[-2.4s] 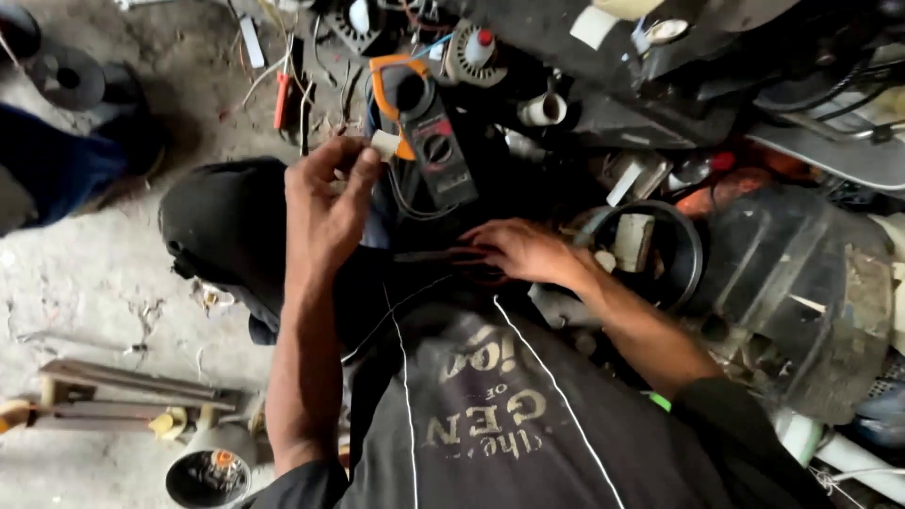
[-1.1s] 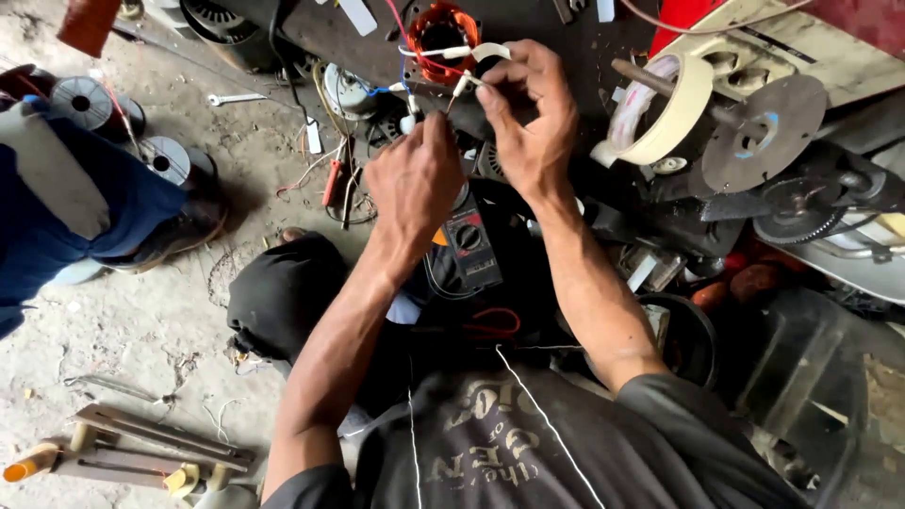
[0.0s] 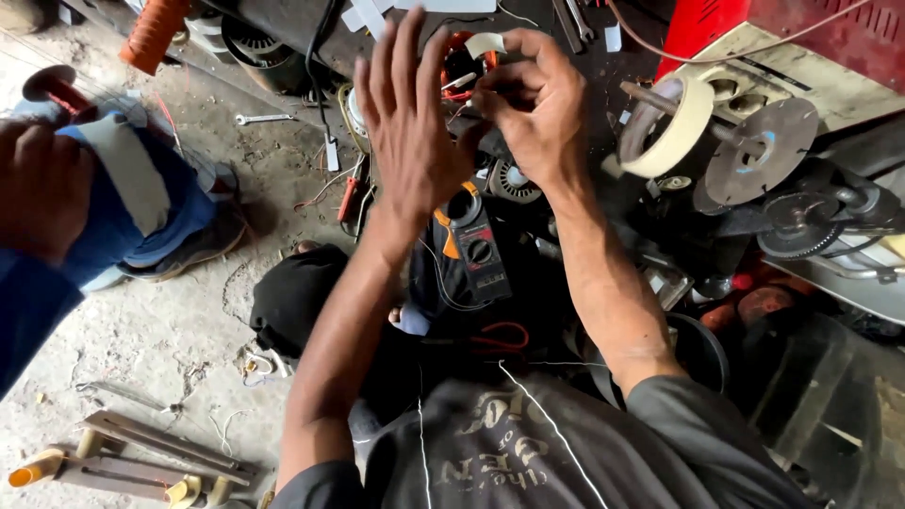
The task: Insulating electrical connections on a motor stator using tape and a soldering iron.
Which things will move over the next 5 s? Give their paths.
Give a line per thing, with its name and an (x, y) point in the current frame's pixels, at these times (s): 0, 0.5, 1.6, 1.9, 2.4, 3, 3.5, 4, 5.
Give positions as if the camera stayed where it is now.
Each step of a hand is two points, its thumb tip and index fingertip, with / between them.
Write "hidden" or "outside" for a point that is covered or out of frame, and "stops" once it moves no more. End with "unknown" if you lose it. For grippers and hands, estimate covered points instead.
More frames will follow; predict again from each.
red-handled scissors: (478, 339) (478, 339) (478, 339) (478, 339) (478, 339) (478, 339) (478, 339) (502, 330) (736, 211)
short piece of masking tape: (484, 44) (492, 86) (477, 85) (475, 86) (470, 89) hidden hidden hidden hidden
left hand: (482, 114)/(450, 44) (464, 81)/(457, 76) (456, 93)/(449, 83) (459, 91)/(450, 82) (460, 88)/(454, 84) (488, 91)/(473, 82) (472, 98)/(473, 73) (554, 170)/(558, 150) (610, 163)/(613, 145)
right hand: (472, 93)/(497, 42) (496, 85)/(500, 81) (475, 87)/(484, 86) (473, 86)/(503, 67) (475, 83)/(473, 75) (473, 85)/(472, 78) (502, 130)/(495, 95) (516, 349)/(506, 334) (664, 196)/(688, 208)

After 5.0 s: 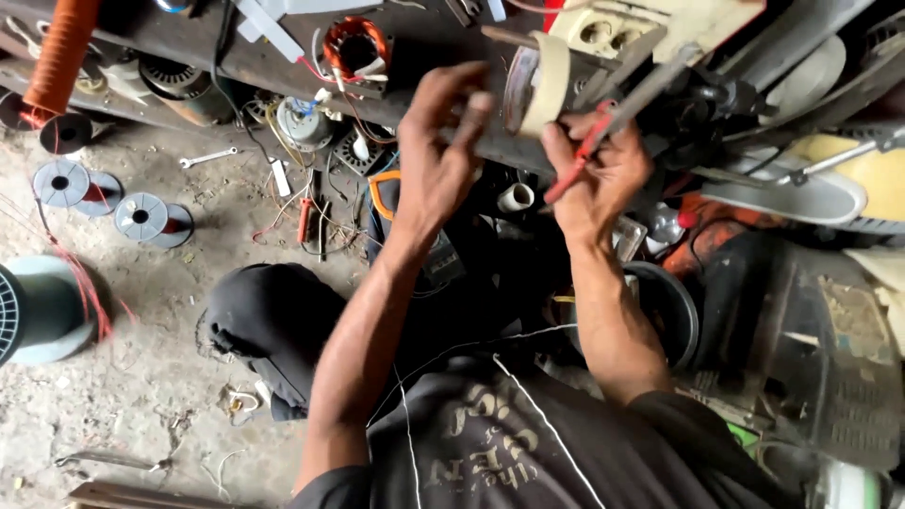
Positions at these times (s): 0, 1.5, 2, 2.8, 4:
red-handled scissors: (608, 124) (569, 181) (589, 203) (622, 213) (576, 170)
short piece of masking tape: hidden (501, 160) (485, 192) hidden hidden
left hand: (486, 102)/(490, 89) (502, 174)/(503, 175) (487, 195)/(487, 198) (512, 147)/(505, 134) (488, 165)/(490, 174)
right hand: (551, 129)/(575, 135) (585, 211)/(581, 218) (585, 234)/(593, 223) (594, 251)/(600, 237) (600, 199)/(602, 205)

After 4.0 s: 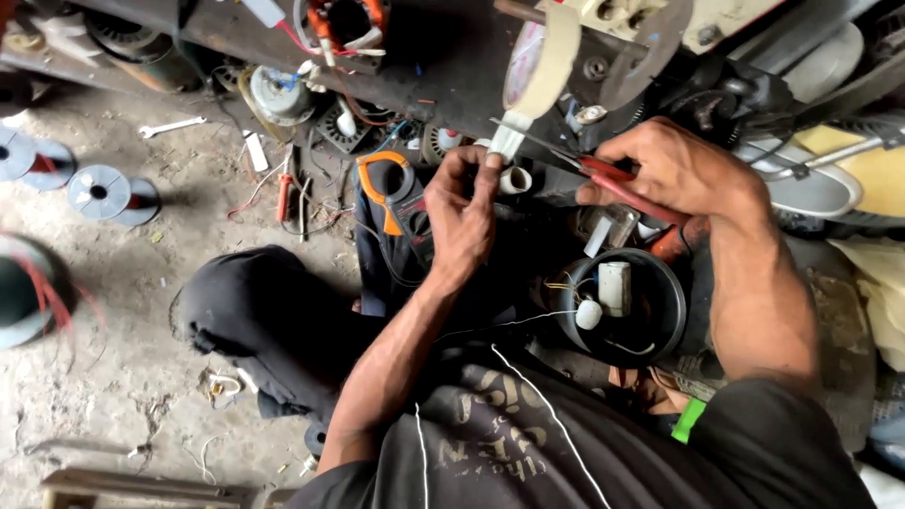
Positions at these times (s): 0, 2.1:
red-handled scissors: (591, 168) (472, 37)
right hand: (615, 200)/(610, 202) (487, 65)/(485, 32)

